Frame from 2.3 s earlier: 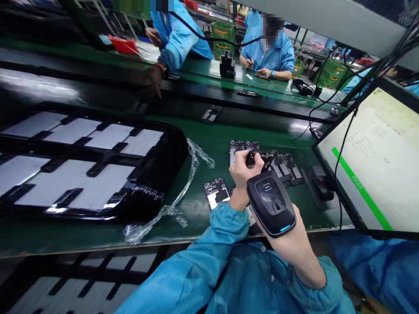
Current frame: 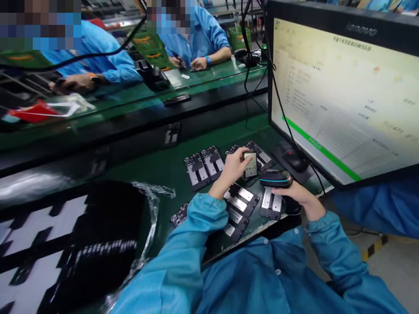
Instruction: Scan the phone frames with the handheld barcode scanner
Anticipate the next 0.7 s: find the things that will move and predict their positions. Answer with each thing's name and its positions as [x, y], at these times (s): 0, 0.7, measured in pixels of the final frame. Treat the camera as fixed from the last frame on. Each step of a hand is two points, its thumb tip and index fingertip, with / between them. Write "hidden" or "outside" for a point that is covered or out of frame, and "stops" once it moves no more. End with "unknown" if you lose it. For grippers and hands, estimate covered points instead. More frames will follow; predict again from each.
black handheld barcode scanner: [275, 180] [300, 172]
flat phone battery: [250, 165] [273, 201]
left hand: [249, 158]/[248, 151] [272, 200]/[273, 184]
right hand: [272, 192]/[267, 180] [295, 177]/[289, 174]

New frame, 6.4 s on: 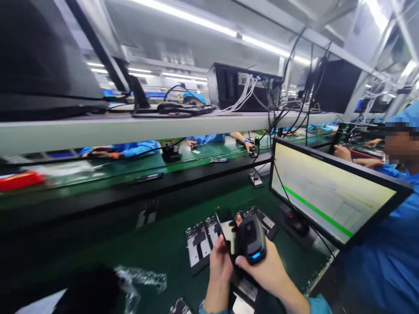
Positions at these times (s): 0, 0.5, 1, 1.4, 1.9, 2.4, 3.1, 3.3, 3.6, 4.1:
black handheld barcode scanner: [251, 240] [252, 240] [259, 243] [255, 250] [272, 244] [290, 251] [263, 261] [250, 268] [247, 265] [252, 269]
black and silver phone frame: hidden [235, 225] [244, 222] [239, 224] [252, 238] [244, 250] [243, 250] [236, 239] [233, 237] [230, 241]
right hand: [246, 263]/[252, 245] [244, 265]/[248, 236] [247, 263]/[255, 230] [245, 272]/[250, 239] [261, 268]/[256, 255] [271, 272]/[273, 260] [254, 280]/[253, 269] [245, 290]/[237, 269] [240, 289]/[234, 272] [241, 288]/[237, 276]

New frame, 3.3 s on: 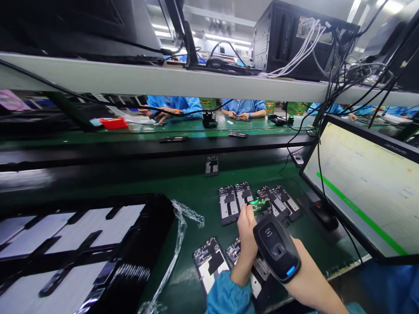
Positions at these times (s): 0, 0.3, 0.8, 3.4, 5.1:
black handheld barcode scanner: [277, 248] [273, 244] [280, 250] [294, 239] hidden
left hand: [254, 204]/[255, 214] [250, 203]/[252, 211] [248, 206]/[251, 209] [265, 198]/[255, 199] unknown
right hand: [271, 265]/[264, 245] [266, 262]/[261, 245] [269, 264]/[265, 251] [283, 248]/[284, 239] unknown

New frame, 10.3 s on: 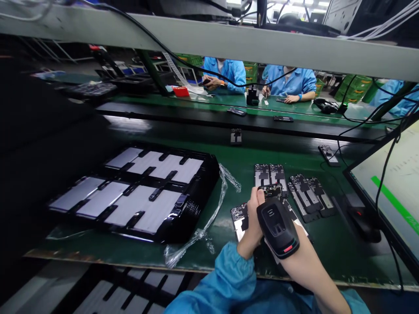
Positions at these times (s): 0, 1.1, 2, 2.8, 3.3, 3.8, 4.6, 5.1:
black handheld barcode scanner: [278, 229] [294, 246] hidden [347, 241] [392, 283] [356, 261] [347, 262] [351, 259]
black and silver phone frame: [270, 195] [265, 200] [272, 206] [307, 215] [344, 260] [324, 244] [329, 275] [338, 279]
left hand: [263, 191]/[264, 197] [257, 188]/[258, 191] [265, 195]/[265, 197] [302, 193]/[295, 187] [349, 240]/[339, 221] [335, 251]/[332, 233] [330, 244]/[323, 233] [135, 195]/[129, 189]
right hand: [269, 240]/[272, 238] [280, 255]/[279, 239] unknown

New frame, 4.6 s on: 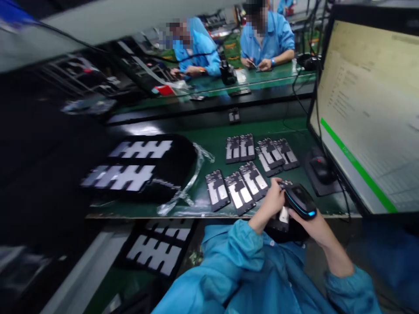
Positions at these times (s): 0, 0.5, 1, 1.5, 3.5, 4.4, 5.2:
black handheld barcode scanner: [300, 201] [300, 197] [299, 193] [293, 194] hidden [253, 162] [263, 182]
black and silver phone frame: hidden hidden hidden hidden [232, 116] [236, 155] [256, 163]
flat phone battery: hidden [113, 169] [242, 164] [268, 173] hidden hidden hidden
left hand: [290, 191]/[286, 183] [121, 163]/[115, 159] [232, 152]/[228, 150] [268, 165]/[267, 160] [225, 107]/[239, 111] [227, 142]/[242, 143] [251, 148]/[255, 151]

